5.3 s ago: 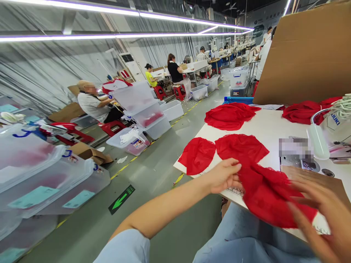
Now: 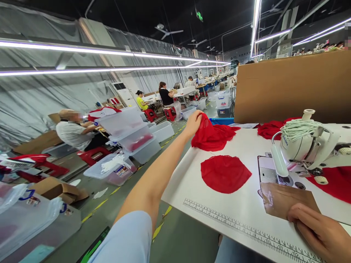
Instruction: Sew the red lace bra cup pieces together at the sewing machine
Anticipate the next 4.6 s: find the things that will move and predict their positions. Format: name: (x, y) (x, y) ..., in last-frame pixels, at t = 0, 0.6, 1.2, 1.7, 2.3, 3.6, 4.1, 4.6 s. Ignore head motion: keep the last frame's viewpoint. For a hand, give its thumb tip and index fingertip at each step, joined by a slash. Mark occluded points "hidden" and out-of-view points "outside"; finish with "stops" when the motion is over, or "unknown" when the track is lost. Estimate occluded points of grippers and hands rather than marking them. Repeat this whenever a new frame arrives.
red lace cup piece: (225, 174) (225, 174) (225, 174) (225, 174) (225, 174) (225, 174) (225, 174) (232, 195)
red lace cup piece: (206, 134) (277, 253) (268, 235) (272, 210) (273, 219) (271, 235) (230, 239) (179, 196)
left hand: (202, 116)/(206, 118) (241, 196)/(239, 207) (240, 218)/(258, 220) (253, 202)/(238, 192) (249, 211)/(244, 198) (247, 226)/(235, 214) (228, 221)/(225, 223) (194, 177)/(193, 180)
right hand: (292, 220)/(289, 224) (298, 241)/(282, 228) outside/(308, 244) outside/(305, 248) outside/(314, 245) outside/(267, 235) (247, 203)/(236, 192) (251, 200)/(259, 208)

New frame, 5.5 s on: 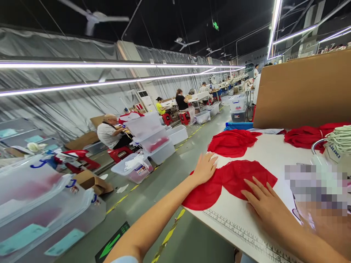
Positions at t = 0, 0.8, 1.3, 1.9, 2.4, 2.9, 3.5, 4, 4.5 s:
red lace cup piece: (246, 178) (255, 179) stops
red lace cup piece: hidden (221, 137) (253, 239) (293, 231) (271, 248) (266, 246) (277, 222) (267, 227) (254, 229)
left hand: (215, 163)/(219, 157) (214, 120)/(223, 118) (239, 182)/(242, 188) (256, 190)/(250, 195) (253, 205)/(247, 206) (248, 208)/(241, 210) (254, 184)/(258, 188) (261, 248)/(256, 245) (242, 206)/(242, 207)
right hand: (248, 198)/(238, 189) (252, 214)/(241, 214) (264, 217)/(247, 213) (337, 235)/(315, 232) (316, 231)/(309, 232) outside (336, 230)/(331, 235) outside (297, 246)/(283, 224)

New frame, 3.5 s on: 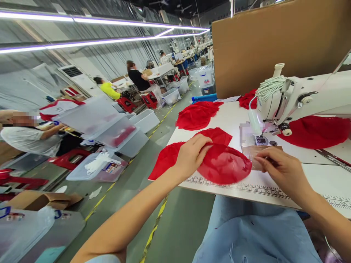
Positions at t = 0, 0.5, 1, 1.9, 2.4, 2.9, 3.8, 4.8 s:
red lace cup piece: (224, 164) (221, 172) (213, 176) (241, 175) (244, 164) (240, 154) (239, 155) (238, 151)
left hand: (208, 144)/(211, 146) (217, 185)/(214, 185) (204, 164)/(204, 164) (241, 162)/(244, 160) (249, 148)/(254, 149) (251, 145)/(252, 143) (243, 144)/(249, 145) (247, 144)/(252, 142)
right hand: (258, 156)/(256, 161) (268, 190)/(262, 193) (237, 175)/(232, 165) (261, 194)/(249, 188) (268, 161)/(257, 158) (263, 164)/(254, 156) (265, 160)/(257, 156) (264, 158)/(256, 156)

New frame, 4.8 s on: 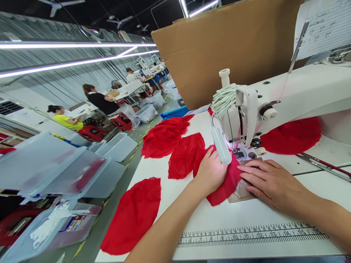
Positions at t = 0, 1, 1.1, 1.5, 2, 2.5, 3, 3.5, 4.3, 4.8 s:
red lace cup piece: (218, 175) (217, 167) (217, 163) (214, 161) stops
left hand: (226, 162)/(232, 156) (226, 159)/(233, 161) (226, 167)/(236, 169) (225, 175)/(237, 169) (228, 176)/(229, 176) (220, 177)/(228, 178) (232, 183)/(233, 171) (227, 186)/(238, 169) (229, 179)/(237, 164) (228, 176)/(235, 164)
right hand: (248, 182)/(238, 177) (247, 183)/(237, 174) (253, 178)/(240, 172) (262, 178)/(243, 180) (262, 177)/(247, 179) (264, 176)/(247, 177) (262, 182)/(245, 185) (263, 183)/(248, 187) (258, 176)/(243, 179) (257, 176)/(248, 182)

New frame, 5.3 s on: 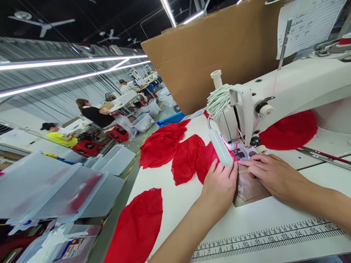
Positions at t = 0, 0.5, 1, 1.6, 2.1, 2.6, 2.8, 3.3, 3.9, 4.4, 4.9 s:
red lace cup piece: (213, 161) (213, 161) (213, 160) (220, 170) (235, 194) (233, 194) (232, 193) (229, 192) (229, 192) (227, 191) (224, 189)
left hand: (230, 175)/(237, 162) (229, 171)/(235, 158) (228, 171)/(235, 158) (224, 192)/(230, 193) (228, 187)/(223, 180) (229, 179)/(238, 180) (232, 180)/(241, 175) (240, 183)/(243, 175) (239, 187)/(245, 173) (239, 182)/(243, 169) (238, 185)/(241, 178)
right hand: (259, 173)/(247, 177) (260, 173)/(248, 177) (260, 173)/(248, 178) (256, 175)/(242, 169) (258, 191)/(245, 188) (274, 188)/(259, 190) (273, 193)/(258, 196) (272, 197)/(250, 199) (272, 197)/(253, 200) (266, 192)/(255, 197) (261, 183)/(249, 187)

